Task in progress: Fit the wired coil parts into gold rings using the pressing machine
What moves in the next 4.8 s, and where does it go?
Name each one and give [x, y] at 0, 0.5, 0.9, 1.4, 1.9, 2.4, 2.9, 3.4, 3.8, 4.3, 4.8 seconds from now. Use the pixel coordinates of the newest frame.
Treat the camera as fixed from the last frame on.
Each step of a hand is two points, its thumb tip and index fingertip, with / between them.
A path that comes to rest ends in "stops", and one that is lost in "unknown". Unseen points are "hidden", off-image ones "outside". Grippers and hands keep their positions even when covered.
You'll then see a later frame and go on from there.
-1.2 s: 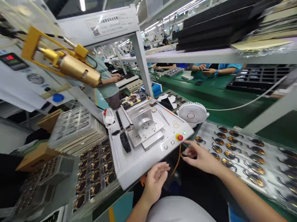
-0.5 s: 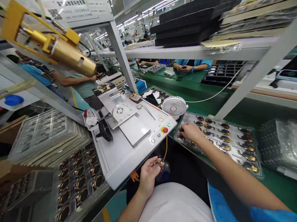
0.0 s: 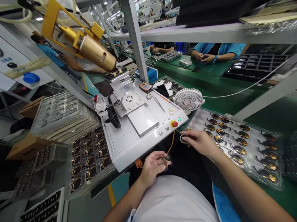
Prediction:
gold ring: [163, 163] [161, 168] [153, 165] [163, 166] [161, 166] [154, 156] [154, 160] [155, 160] [156, 159] [150, 156] [151, 154]
black wired coil part: [184, 138] [164, 152] [154, 146] [156, 141] [161, 146] [158, 156] [154, 158] [155, 158] [155, 157] [149, 155] [148, 154]
left hand: [165, 167]/[163, 154] [161, 174]/[164, 153] [152, 170]/[154, 146] [168, 175]/[161, 150] [165, 173]/[164, 154] [155, 165]/[151, 150] [158, 172]/[151, 153] [158, 170]/[151, 152] [160, 169]/[152, 154] [154, 163]/[147, 146] [157, 160]/[146, 143]
right hand: [182, 136]/[178, 134] [167, 153]/[167, 158] [157, 119]/[159, 120] [155, 144]/[154, 140] [158, 150]/[158, 147] [156, 157]/[162, 157] [154, 161]/[159, 155] [154, 160]/[159, 153] [151, 160]/[162, 160] [154, 119]/[161, 122] [150, 154]/[157, 156]

